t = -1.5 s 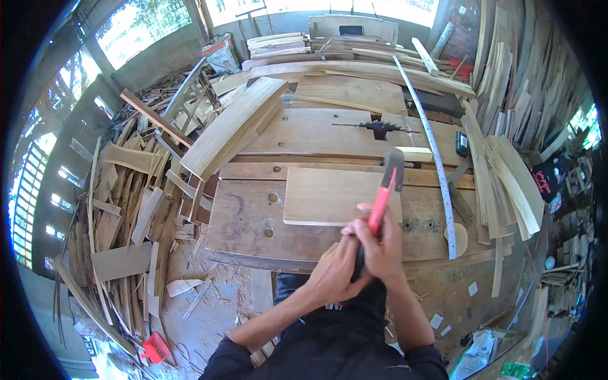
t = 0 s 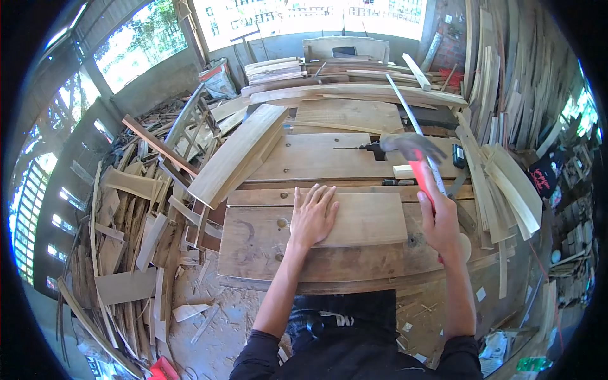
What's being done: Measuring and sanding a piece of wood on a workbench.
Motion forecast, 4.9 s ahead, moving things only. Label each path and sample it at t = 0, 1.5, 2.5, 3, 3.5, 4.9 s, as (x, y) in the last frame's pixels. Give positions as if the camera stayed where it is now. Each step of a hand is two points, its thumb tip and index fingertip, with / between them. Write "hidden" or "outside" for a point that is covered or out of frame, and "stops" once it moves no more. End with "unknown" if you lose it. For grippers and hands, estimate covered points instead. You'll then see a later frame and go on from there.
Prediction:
red and black claw hammer: (427, 190) (408, 231) (403, 220) (423, 199) (440, 184) (427, 198)
left hand: (337, 204)/(332, 186) (341, 231)/(325, 196) (324, 211)/(323, 194) stops
right hand: (419, 195)/(419, 165) (414, 241)/(408, 215) (409, 224)/(405, 198) (418, 207)/(424, 176) (429, 196)/(436, 164) (419, 212)/(430, 181)

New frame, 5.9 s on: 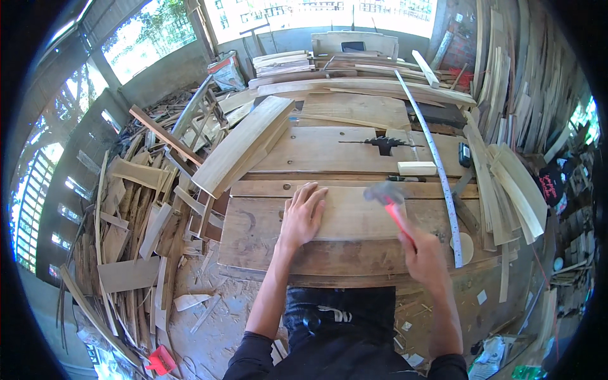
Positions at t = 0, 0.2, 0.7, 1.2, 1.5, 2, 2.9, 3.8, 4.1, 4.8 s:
red and black claw hammer: (401, 223) (401, 226) (405, 235) (446, 200) (393, 220) (409, 189) (395, 205) (426, 199) (395, 225) (402, 233)
right hand: (404, 237)/(399, 210) (404, 239)/(401, 212) (409, 247)/(407, 219) (437, 211)/(451, 180) (395, 224)/(392, 194) (410, 201)/(412, 171) (396, 216)/(392, 188) (420, 208)/(429, 174) (399, 234)/(396, 209) (407, 241)/(404, 216)

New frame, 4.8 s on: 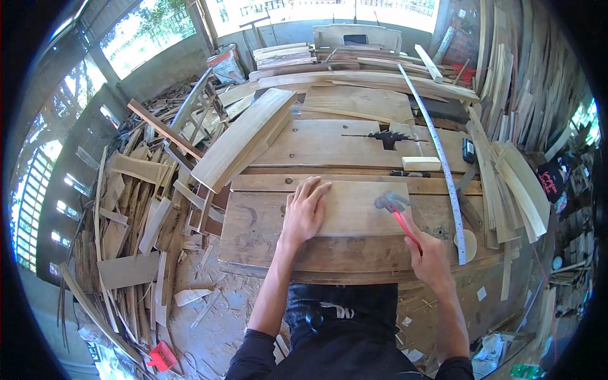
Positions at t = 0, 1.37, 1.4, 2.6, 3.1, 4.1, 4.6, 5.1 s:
red and black claw hammer: (407, 229) (411, 225) (418, 221) (409, 248) (387, 255) (235, 219) (233, 234) (237, 224)
left hand: (323, 199)/(328, 183) (323, 198)/(327, 184) (323, 199)/(327, 184) (319, 196)/(326, 182) (322, 195)/(327, 182) (243, 259)/(230, 239) (235, 268)/(221, 243) (233, 258)/(224, 237)
right hand: (412, 238)/(408, 212) (410, 239)/(410, 212) (414, 236)/(416, 209) (405, 259)/(405, 234) (385, 263)/(400, 228) (426, 251)/(427, 239) (465, 241)/(475, 230) (475, 238)/(479, 226)

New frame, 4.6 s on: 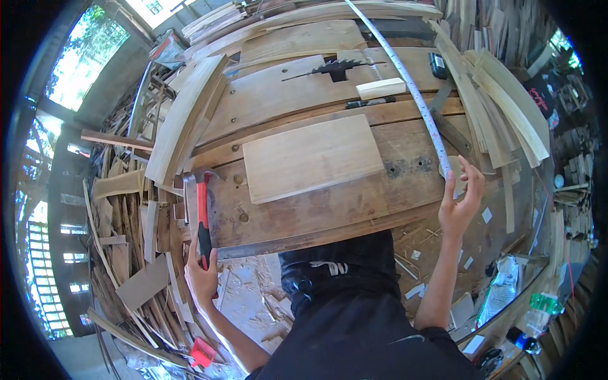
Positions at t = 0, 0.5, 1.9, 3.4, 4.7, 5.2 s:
round sanding disc: (454, 176) (454, 176) (336, 133) (282, 171) (272, 150) (283, 167)
left hand: (215, 252)/(195, 232) (210, 243)/(195, 225) (360, 146)/(336, 120) (301, 185)/(290, 157) (299, 153)/(291, 131) (304, 178)/(298, 153)
right hand: (453, 172)/(463, 157) (466, 166)/(468, 150) (375, 158)/(374, 134) (374, 158)/(374, 135) (356, 178)/(380, 132) (359, 180)/(384, 134)

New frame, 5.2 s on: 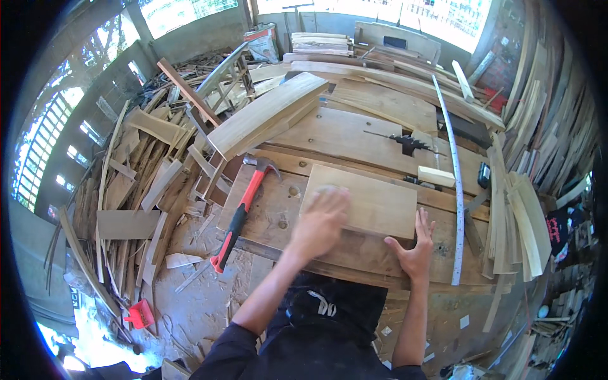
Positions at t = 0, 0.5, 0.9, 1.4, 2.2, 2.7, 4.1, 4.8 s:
round sanding disc: (329, 199) (379, 216) (365, 196) (313, 176) (374, 187) (300, 195) (306, 174) (376, 205)
short rectangular wooden board: (360, 202) (355, 201) (355, 201) (356, 202) (355, 199) (357, 199) (353, 197) (348, 197)
left hand: (344, 217)/(348, 195) (391, 239)/(392, 213) (380, 214)/(375, 188) (337, 190)/(333, 169) (381, 206)/(386, 180) (318, 209)/(319, 188) (328, 188)/(327, 166) (384, 229)/(392, 210)
right hand: (384, 239)/(418, 211) (393, 234)/(411, 211) (384, 236)/(411, 211) (385, 238)/(411, 216) (387, 235)/(408, 218) (386, 235)/(409, 217) (383, 235)/(401, 216) (387, 235)/(402, 222)

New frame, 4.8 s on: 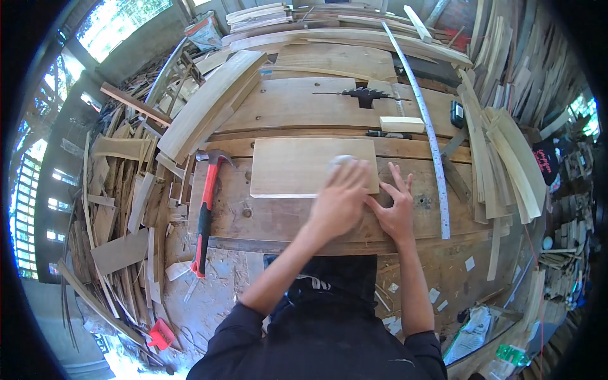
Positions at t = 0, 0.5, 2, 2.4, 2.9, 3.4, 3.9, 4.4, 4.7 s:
round sanding disc: (346, 170) (295, 147) (328, 163) (305, 166) (325, 176) (287, 186) (306, 153) (310, 150) (346, 155)
short rectangular wooden board: (314, 167) (319, 167) (327, 171) stops
left hand: (360, 193)/(365, 172) (295, 157)/(299, 139) (306, 209)/(265, 151) (304, 211)/(266, 152) (300, 210)/(265, 153) (291, 207)/(263, 155) (295, 209)/(265, 154) (294, 207)/(269, 153) (294, 209)/(265, 156)
right hand: (366, 199)/(379, 182) (376, 192)/(395, 167) (318, 176)/(316, 153) (296, 182)/(299, 159) (314, 187)/(318, 167) (282, 201)/(283, 180) (296, 161)/(297, 146) (303, 163)/(304, 147) (334, 167)/(332, 167)

